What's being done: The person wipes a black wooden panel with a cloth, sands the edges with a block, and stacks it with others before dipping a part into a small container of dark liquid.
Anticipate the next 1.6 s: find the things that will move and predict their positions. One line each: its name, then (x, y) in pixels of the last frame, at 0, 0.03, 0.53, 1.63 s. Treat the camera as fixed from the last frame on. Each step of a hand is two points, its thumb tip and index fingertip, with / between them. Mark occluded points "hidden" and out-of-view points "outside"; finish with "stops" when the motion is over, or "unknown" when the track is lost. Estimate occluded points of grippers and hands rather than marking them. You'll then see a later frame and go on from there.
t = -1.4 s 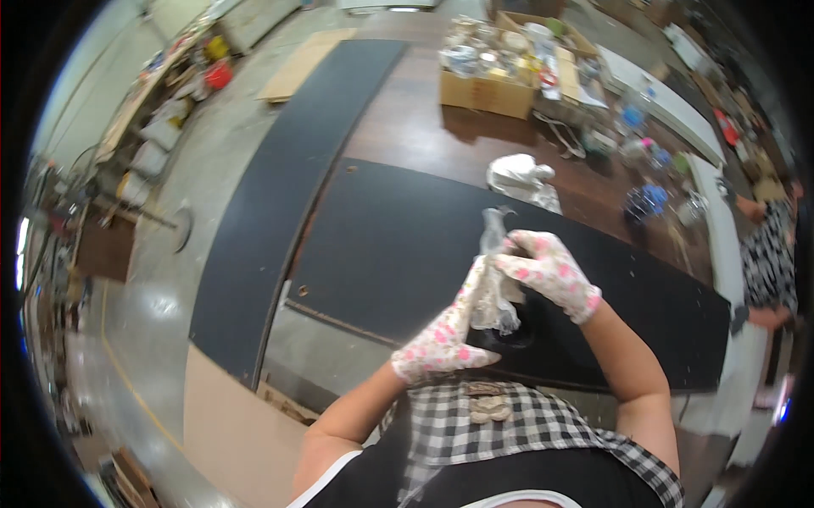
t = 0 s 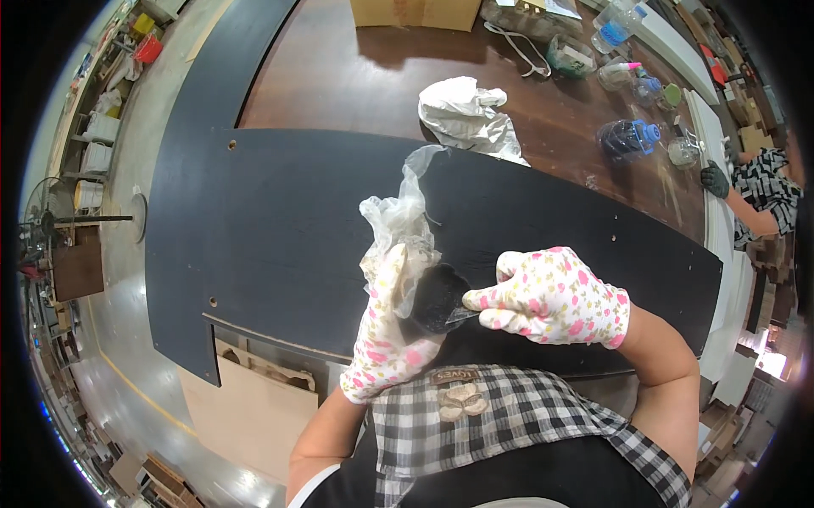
right hand: (498, 310)/(468, 296) (496, 309)/(468, 291) (483, 304)/(488, 292) (474, 306)/(467, 301)

